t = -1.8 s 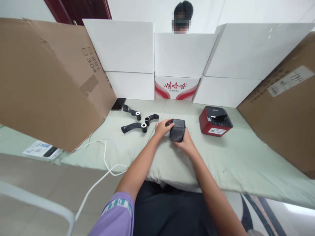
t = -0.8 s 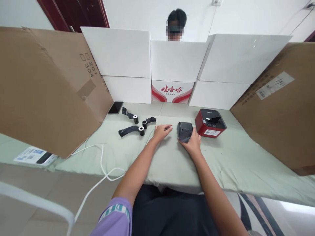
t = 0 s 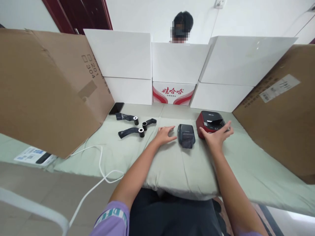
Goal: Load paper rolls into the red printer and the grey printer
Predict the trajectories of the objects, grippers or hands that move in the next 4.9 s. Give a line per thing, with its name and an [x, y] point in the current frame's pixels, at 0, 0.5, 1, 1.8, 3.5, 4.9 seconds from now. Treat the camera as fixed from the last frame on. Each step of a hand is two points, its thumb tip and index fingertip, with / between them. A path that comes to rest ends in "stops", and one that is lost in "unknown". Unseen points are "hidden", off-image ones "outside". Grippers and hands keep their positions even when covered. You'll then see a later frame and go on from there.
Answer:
grey portable printer: [186, 135] [189, 135] [210, 131] stops
red printer with black lid: [210, 124] [221, 123] [239, 124] [176, 128] [175, 133] [175, 131]
white paper roll with dark tail: hidden hidden hidden hidden [176, 130] [118, 122]
left hand: [177, 138]/[176, 127] [185, 145]/[186, 121] [211, 141]/[209, 120] [162, 121]/[166, 120] [167, 132]/[169, 119] [121, 122]/[121, 118]
right hand: [201, 129]/[231, 121] [211, 128]/[240, 123] [229, 129]/[265, 130] [166, 137]/[188, 124] [189, 124]/[188, 121] [186, 124]/[186, 123]

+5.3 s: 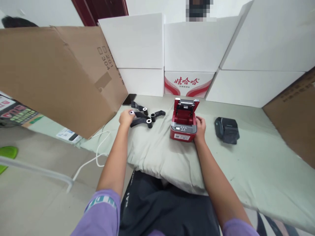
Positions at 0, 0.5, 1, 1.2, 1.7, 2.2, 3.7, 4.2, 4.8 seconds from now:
paper roll with black tail: [146, 122] [146, 122] [151, 122] [154, 120] [183, 121] [185, 122] [185, 121] [183, 123] hidden
left hand: [135, 115]/[133, 111] [143, 115]/[142, 110] [152, 126]/[152, 122] [156, 118]/[153, 115] [181, 119]/[177, 114] [181, 120]/[180, 117] [178, 119]/[178, 118] [177, 108]/[178, 104] [174, 117]/[173, 117]
right hand: [196, 119]/[196, 117] [196, 119]/[196, 117] [196, 118]/[196, 117] [196, 118]/[196, 117] [196, 118]/[196, 117] [197, 118]/[195, 117] [196, 118]/[195, 117] [195, 117]/[195, 111] [199, 116]/[194, 110]

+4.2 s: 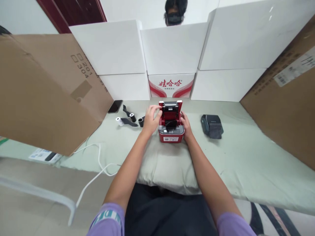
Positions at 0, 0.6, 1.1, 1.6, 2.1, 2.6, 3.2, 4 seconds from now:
grey portable printer: [212, 126] [212, 126] [212, 126] [212, 126] [212, 126] [212, 126] [186, 131] [175, 133]
red printer with black lid: [171, 127] [172, 126] [171, 127] [172, 124] [195, 97] [200, 103] stops
left hand: [162, 110]/[163, 107] [160, 120]/[160, 120] [161, 124]/[162, 116] [171, 139]/[163, 118] [194, 109]/[182, 91] [199, 112]/[193, 99] [178, 124]/[181, 121] [166, 131]/[172, 126]
right hand: [181, 117]/[181, 111] [184, 116]/[180, 110] [180, 121]/[180, 111] [172, 138]/[177, 117] [195, 107]/[197, 91] [201, 109]/[206, 102] [178, 129]/[189, 119] [183, 121]/[185, 116]

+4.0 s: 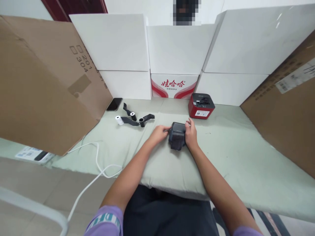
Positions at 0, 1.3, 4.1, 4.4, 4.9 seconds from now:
grey portable printer: [178, 135] [178, 134] [178, 128] [178, 131] [178, 131]
thin black paper roll: [144, 121] [144, 121] [152, 115] [177, 124] [178, 125]
left hand: [167, 132]/[174, 127] [166, 131]/[170, 128] [166, 128]/[167, 126] [166, 129]/[170, 127] [166, 129]/[170, 127]
right hand: [186, 123]/[188, 118] [189, 122]/[185, 118] [152, 115]/[153, 111] [181, 120]/[184, 118] [181, 122]/[182, 123]

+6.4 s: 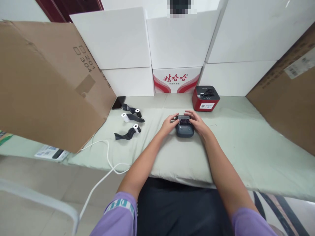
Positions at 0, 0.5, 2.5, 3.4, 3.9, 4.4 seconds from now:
grey portable printer: [185, 127] [183, 126] [224, 121] stops
red printer with black lid: [206, 98] [206, 98] [195, 104] [184, 126] stops
left hand: [178, 121]/[179, 114] [175, 118]/[175, 113] [187, 106]/[187, 101] [173, 125]/[172, 120] [173, 126]/[173, 120] [181, 121]/[186, 121]
right hand: [187, 121]/[185, 112] [187, 124]/[189, 118] [202, 106]/[202, 101] [202, 117]/[201, 116] unknown

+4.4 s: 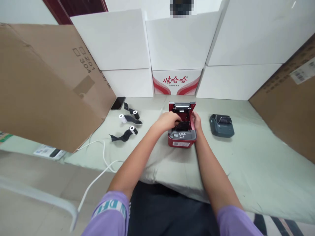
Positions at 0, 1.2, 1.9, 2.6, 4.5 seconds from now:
paper roll with black tail: [134, 113] [134, 113] [136, 114] [185, 119] [183, 127]
paper roll with black tail: [182, 125] [149, 112] [148, 115] stops
left hand: [178, 124]/[183, 125] [152, 113]/[146, 113] [138, 116]/[140, 112] [174, 115]/[172, 109] [165, 111]/[167, 110]

